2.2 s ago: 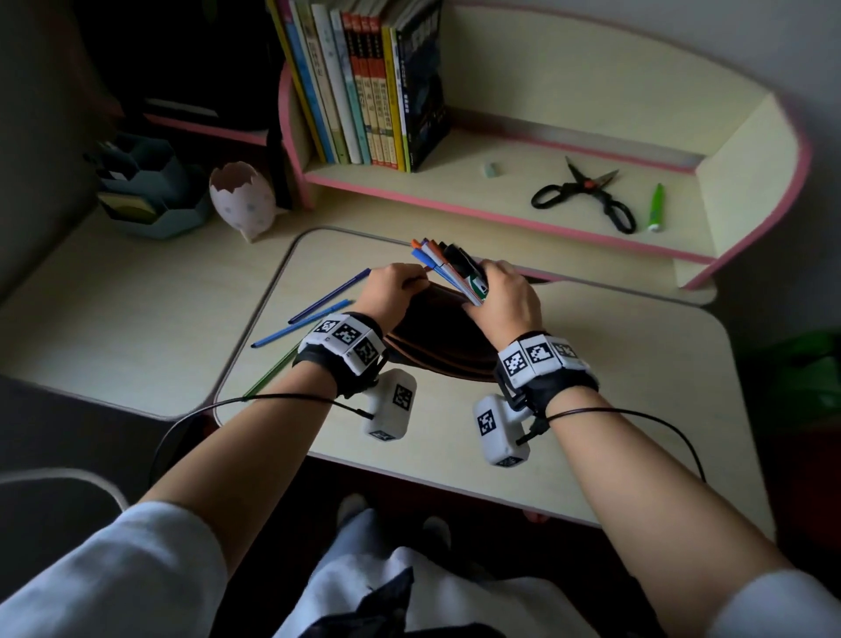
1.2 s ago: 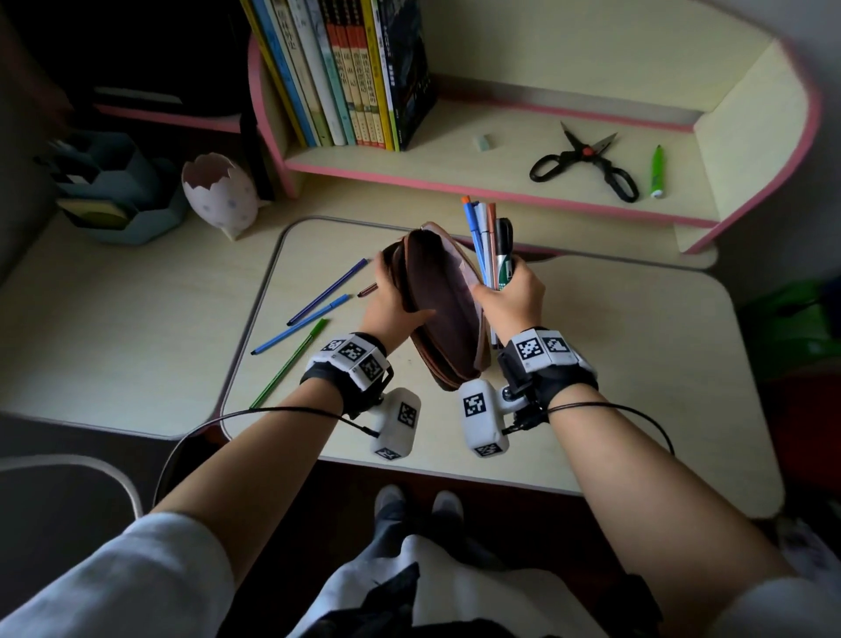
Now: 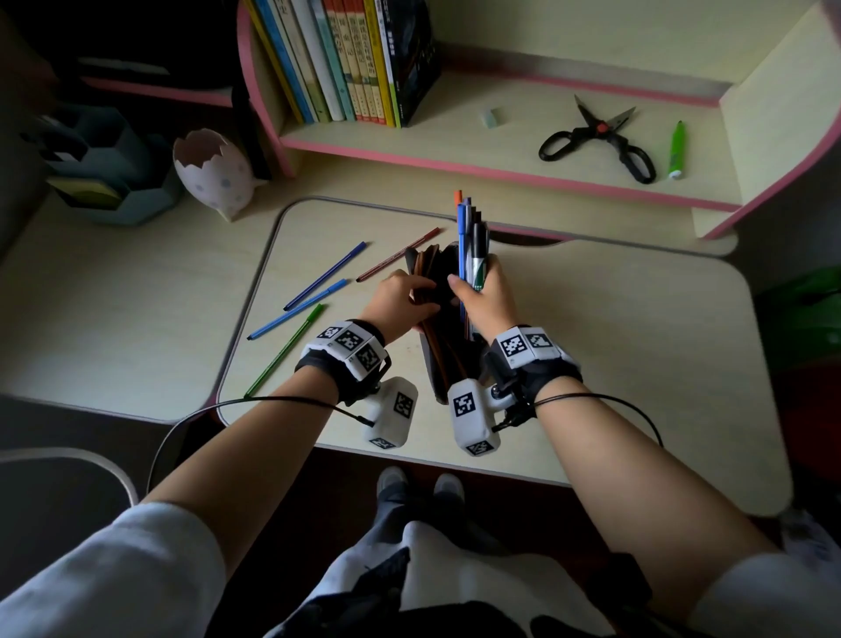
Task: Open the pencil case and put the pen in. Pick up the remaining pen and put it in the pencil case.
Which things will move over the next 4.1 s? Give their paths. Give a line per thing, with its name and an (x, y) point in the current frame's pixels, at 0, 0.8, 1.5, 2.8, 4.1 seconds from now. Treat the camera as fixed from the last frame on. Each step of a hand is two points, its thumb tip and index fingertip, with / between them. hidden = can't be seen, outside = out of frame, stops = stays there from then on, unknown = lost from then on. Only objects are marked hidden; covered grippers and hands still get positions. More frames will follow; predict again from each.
black pencil case with brown zippers: (444, 322) (449, 317) (440, 317) (461, 311) (479, 317)
bunch of assorted pens: (472, 250) (442, 284) (441, 285) hidden hidden
left hand: (433, 306)/(433, 283) (433, 299)/(434, 277) (425, 297)/(428, 270) (457, 315)/(457, 276) (373, 310)/(377, 297)
right hand: (453, 276)/(469, 263) (460, 307)/(453, 302) (447, 267)/(430, 233) (476, 272)/(489, 282) (467, 281)/(473, 269)

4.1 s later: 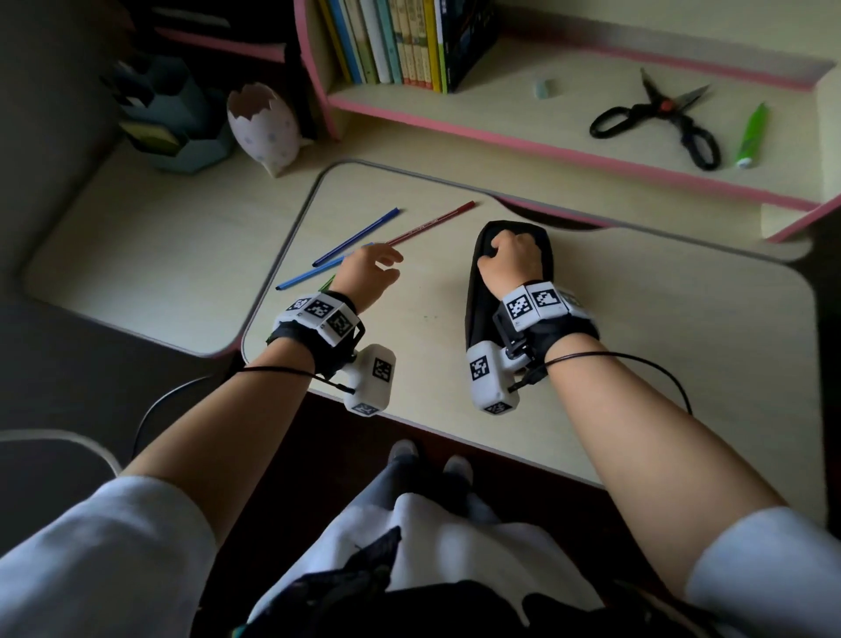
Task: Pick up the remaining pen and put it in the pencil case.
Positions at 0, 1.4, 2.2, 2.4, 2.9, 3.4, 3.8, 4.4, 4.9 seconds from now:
dark blue pen: (356, 237) (356, 219) (354, 214) (352, 214) (321, 230) (322, 237) (362, 235) (370, 232) (388, 191)
light blue pen: (315, 271) (343, 246) (350, 230) (347, 228) (331, 239) (319, 255) (352, 259) (365, 238) (375, 201)
thin green pen: (327, 283) (322, 221) (323, 203) (316, 204) (296, 217) (297, 213) (320, 213) (327, 210) (329, 168)
dark red pen: (428, 225) (428, 225) (425, 231) (413, 241) (350, 265) (336, 265) (347, 260) (366, 252) (383, 244)
left hand: (393, 273)/(399, 261) (347, 267)/(337, 251) (357, 247)/(338, 243) (353, 247)/(335, 243) (321, 267)/(308, 260) (308, 275)/(315, 264) (303, 265)/(312, 249) (307, 258)/(315, 246) (322, 224)/(332, 227)
right hand: (491, 255)/(500, 244) (425, 226)/(428, 236) (423, 228)/(425, 239) (407, 238)/(414, 253) (346, 265)/(350, 278) (323, 239)/(347, 254) (355, 256)/(374, 258) (372, 254)/(389, 258) (389, 201)/(382, 203)

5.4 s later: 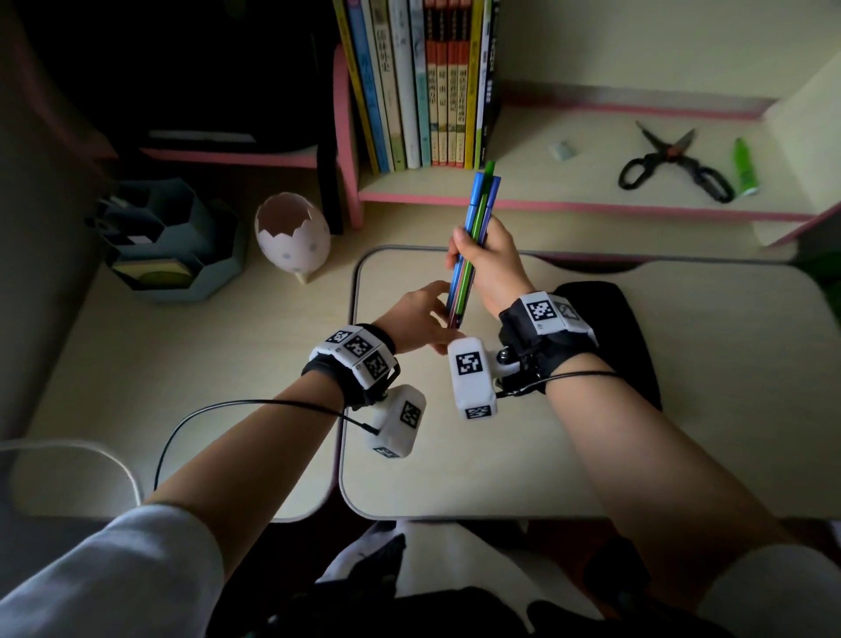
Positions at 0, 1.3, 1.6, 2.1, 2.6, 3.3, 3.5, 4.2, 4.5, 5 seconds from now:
dark blue pen: (478, 237) (549, 231) (604, 226) (757, 184) (785, 158) (758, 163) (768, 164) (693, 147) (656, 147) (657, 142)
light blue pen: (465, 237) (536, 218) (593, 212) (739, 169) (773, 154) (748, 159) (757, 160) (681, 144) (644, 143) (644, 138)
thin green pen: (472, 241) (543, 228) (598, 222) hidden hidden (754, 155) hidden hidden hidden hidden
dark red pen: (465, 270) (530, 250) (586, 244) (746, 202) (782, 156) hidden hidden hidden (652, 142) (653, 138)
green highlighter: (745, 167) (745, 167) (745, 167) (745, 167) (745, 167) (744, 169) (749, 170) (670, 147) (634, 148) (632, 143)
left hand: (462, 334)/(456, 295) (502, 296)/(507, 300) (553, 288)/(552, 291) (640, 222)/(636, 223) (670, 191)/(643, 152) (665, 189)/(630, 152) (664, 190)/(628, 151) (581, 174)/(566, 143) (566, 174)/(563, 144) (553, 164)/(559, 156)
right hand: (457, 234)/(460, 236) (536, 206)/(530, 222) (594, 202)/(585, 216) (723, 179)/(736, 197) (767, 166)/(762, 172) (747, 176)/(745, 188) (751, 179)/(744, 191) (672, 157)/(669, 169) (637, 158)/(635, 167) (635, 154)/(632, 162)

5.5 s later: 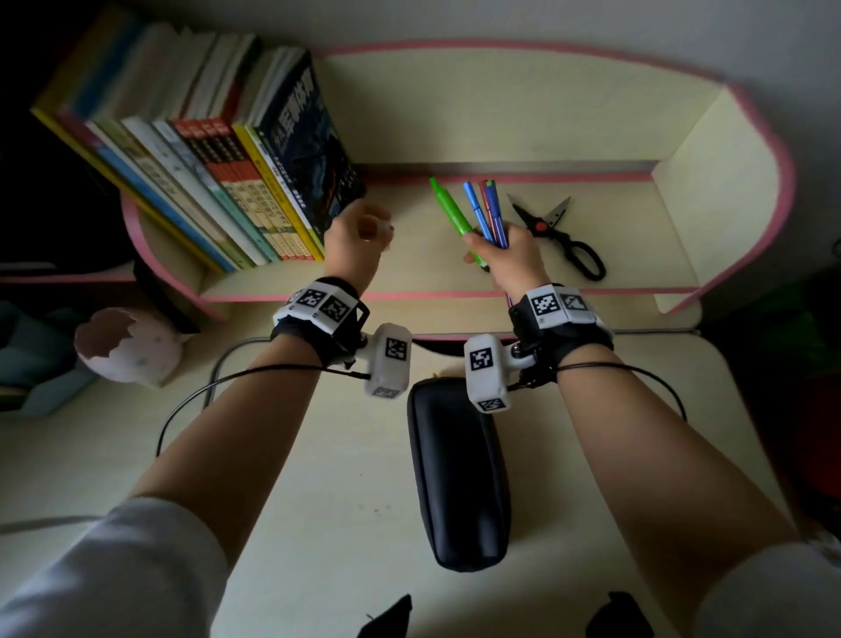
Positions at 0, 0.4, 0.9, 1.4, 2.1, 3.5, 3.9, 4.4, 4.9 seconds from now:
dark blue pen: (498, 221) (448, 232) (402, 248) (385, 249) (397, 250) (369, 328) (504, 361) (580, 413) (562, 421)
light blue pen: (478, 214) (432, 227) (383, 244) (368, 241) (384, 243) (359, 329) (490, 358) (567, 411) (550, 419)
thin green pen: hidden (443, 218) (393, 237) (375, 230) (390, 236) hidden hidden hidden hidden
dark red pen: (488, 214) (439, 223) (389, 240) hidden hidden hidden hidden hidden hidden
green highlighter: (456, 217) (385, 238) (338, 268) (318, 267) (314, 276) (366, 343) (500, 377) (582, 436) (563, 443)
small translucent highlighter cap: (382, 230) (311, 226) (296, 257) (280, 252) (267, 257) hidden hidden hidden hidden
left hand: (380, 232)/(383, 223) (301, 226)/(306, 216) (281, 256)/(289, 249) (269, 248)/(275, 247) (255, 245)/(258, 242) (331, 338)/(349, 304) (417, 386)/(426, 368) (509, 457)/(449, 407) (478, 473)/(426, 413)
right hand: (465, 236)/(470, 237) (414, 253)/(415, 249) (374, 268)/(373, 264) (359, 261)/(356, 270) (372, 254)/(362, 275) (352, 355)/(366, 358) (493, 387)/(502, 387) (579, 439)/(577, 435) (560, 450)/(560, 447)

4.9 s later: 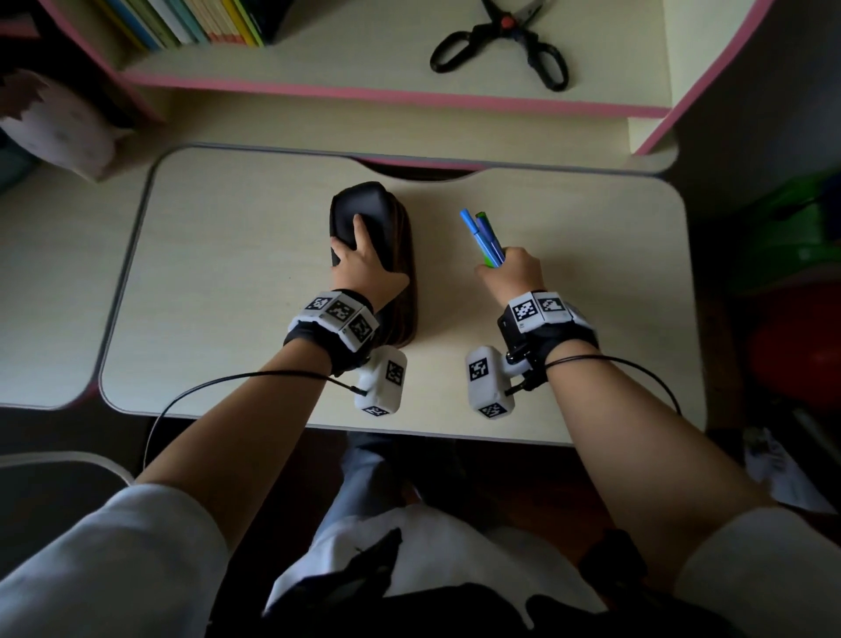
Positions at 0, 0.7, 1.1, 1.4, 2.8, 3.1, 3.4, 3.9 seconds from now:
black pencil case with brown zippers: (372, 263) (323, 265) (317, 268) (317, 266) (301, 270) (302, 266) (310, 263) (310, 267)
dark blue pen: (491, 241) (384, 229) (389, 236) (375, 171) hidden hidden hidden hidden
light blue pen: (480, 238) (371, 228) (377, 232) (360, 164) hidden hidden hidden hidden
green highlighter: (488, 260) (383, 249) (387, 253) (360, 194) (299, 280) (299, 280) hidden hidden
left hand: (399, 279)/(353, 218) (301, 268)/(288, 236) (288, 276)/(296, 216) (293, 272)/(304, 218) (290, 281)/(295, 226) (282, 269)/(288, 202) (287, 262)/(308, 201) (306, 262)/(326, 230)
right hand: (483, 267)/(487, 269) (374, 258)/(393, 261) (381, 260)/(403, 264) (351, 185)/(369, 213) (357, 222)/(345, 197) (381, 249)/(355, 231) (353, 258)/(349, 248) (320, 259)/(344, 256)

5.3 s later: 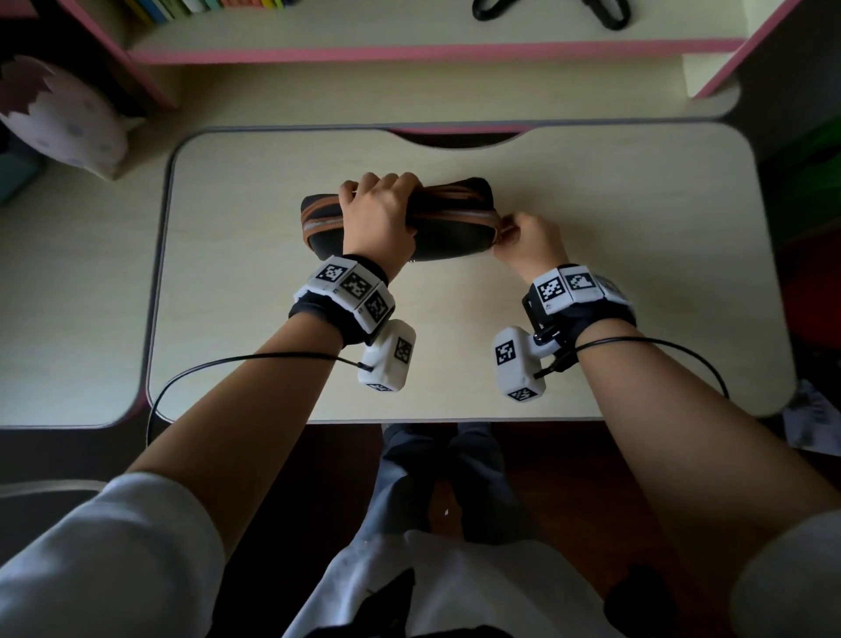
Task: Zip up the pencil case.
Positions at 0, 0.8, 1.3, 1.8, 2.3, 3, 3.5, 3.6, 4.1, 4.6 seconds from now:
black pencil case with brown zippers: (401, 221) (403, 224) (404, 226) (403, 227) (404, 224) (399, 229) (381, 227) (379, 227) (380, 231) (366, 224)
left hand: (406, 224)/(411, 185) (421, 224)/(424, 201) (418, 224)/(423, 215) (430, 227)/(432, 198) (473, 206)/(468, 196) (456, 212)/(444, 204) (416, 217)/(406, 211) (410, 218)/(398, 212) (311, 220)/(299, 216) (282, 224)/(278, 224)
right hand: (500, 237)/(497, 230) (515, 221)/(518, 228) (504, 184)/(515, 193) (472, 187)/(482, 203) (484, 212)/(483, 208) (472, 214)/(467, 200) (455, 213)/(451, 209) (454, 215)/(450, 210) (458, 216)/(451, 215) (360, 227)/(347, 146)

